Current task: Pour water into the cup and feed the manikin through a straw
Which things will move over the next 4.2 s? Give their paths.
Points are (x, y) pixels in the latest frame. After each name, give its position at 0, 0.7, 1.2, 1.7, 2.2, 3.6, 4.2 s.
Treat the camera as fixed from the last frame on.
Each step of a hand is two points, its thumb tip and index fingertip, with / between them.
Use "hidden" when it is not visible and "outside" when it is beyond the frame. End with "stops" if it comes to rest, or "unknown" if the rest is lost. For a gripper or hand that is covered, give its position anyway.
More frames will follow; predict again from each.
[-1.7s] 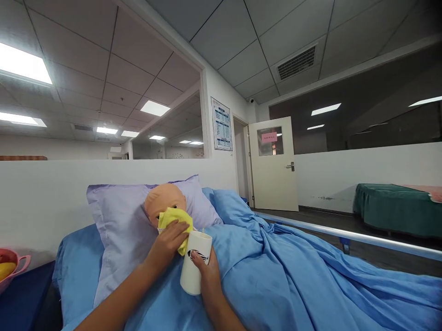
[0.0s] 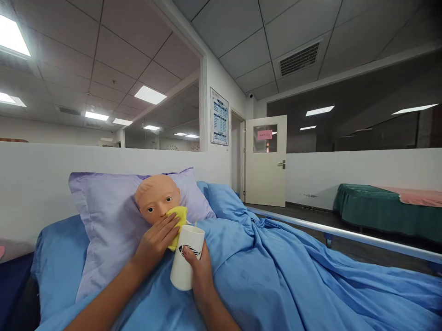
yellow cloth: (177, 222) (175, 224) (165, 241) (100, 288) outside outside outside
white cup with straw: (187, 257) (188, 257) (187, 260) (181, 257) hidden outside outside
left hand: (174, 235)/(182, 228) (169, 236)/(179, 228) (168, 253)/(176, 245) (97, 280)/(112, 260) outside outside outside
right hand: (184, 246)/(189, 230) (183, 246)/(188, 234) (183, 249)/(188, 236) (186, 245)/(190, 244) unknown

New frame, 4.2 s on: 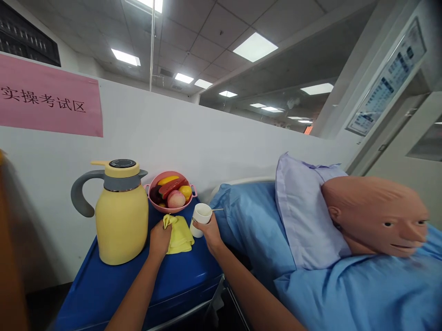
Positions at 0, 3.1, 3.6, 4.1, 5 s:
yellow cloth: (179, 234) (171, 242) stops
white cup with straw: (200, 221) (201, 226) (199, 222) (201, 227) outside
yellow thermos jug with gray handle: (122, 215) (122, 215) (122, 215) (122, 215) (105, 219)
right hand: (193, 222)/(202, 211) (227, 273)/(235, 250) (193, 221)/(208, 210) (193, 223)/(201, 214) outside/(230, 310)

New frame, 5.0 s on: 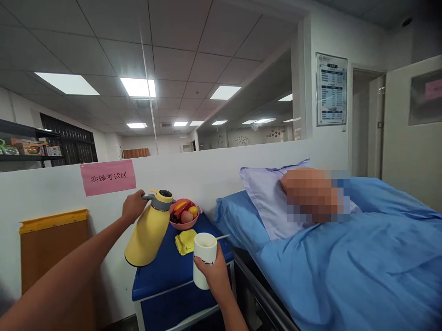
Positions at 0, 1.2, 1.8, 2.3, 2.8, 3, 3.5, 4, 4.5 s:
white cup with straw: (204, 260) (202, 296) (197, 304) (200, 302) (203, 305) (205, 308) (205, 310) (203, 309) (201, 311)
yellow thermos jug with gray handle: (149, 230) (140, 236) (138, 238) (137, 233) (140, 229) (143, 229) (146, 228) (145, 233) (143, 238)
left hand: (148, 196)/(145, 200) (197, 200)/(182, 196) (197, 205)/(184, 200) (199, 202)/(188, 198) (202, 197)/(193, 195) (204, 198)/(195, 195) (209, 197)/(198, 194) unknown
right hand: (196, 258)/(204, 244) (186, 286)/(199, 265) (182, 293)/(195, 267) (184, 291)/(196, 268) stops

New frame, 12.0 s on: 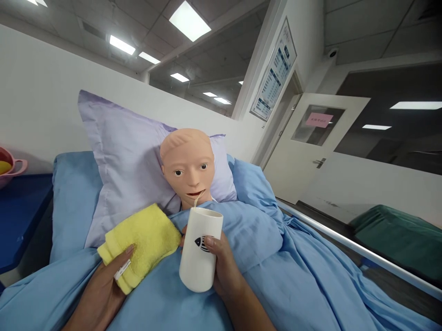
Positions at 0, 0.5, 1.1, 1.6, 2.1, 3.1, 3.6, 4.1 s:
yellow cloth: hidden (139, 246) (139, 247) (138, 247) (137, 247) (129, 204) (205, 193) (190, 217)
white cup with straw: (201, 249) (203, 247) (202, 250) (196, 255) (193, 259) (197, 258) (220, 248) (221, 245)
right hand: (204, 238)/(189, 230) (211, 229)/(193, 226) (209, 230)/(193, 226) (195, 245)/(187, 228) (193, 251)/(183, 231) (194, 254)/(191, 228) (216, 238)/(224, 220) (224, 231)/(226, 216)

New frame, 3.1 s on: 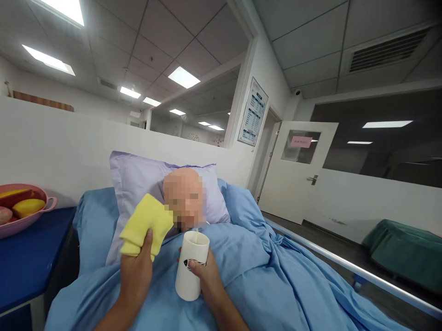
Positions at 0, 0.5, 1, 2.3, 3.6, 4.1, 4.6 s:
yellow cloth: (146, 227) (197, 216) (186, 234) (189, 230) (157, 238) (157, 250) (154, 260)
white cup with straw: (192, 266) (208, 258) (210, 256) (209, 254) (202, 261) (191, 269) (190, 268)
left hand: (153, 227)/(147, 223) (197, 232)/(207, 220) (188, 243)/(198, 232) (192, 243)/(197, 242) (157, 236)/(156, 227) (156, 248)/(162, 243) (154, 258)/(155, 248)
right hand: (189, 260)/(188, 245) (205, 249)/(212, 237) (209, 244)/(214, 234) (210, 243)/(214, 233) (198, 254)/(202, 241) (181, 270)/(188, 248) (183, 265)/(185, 247)

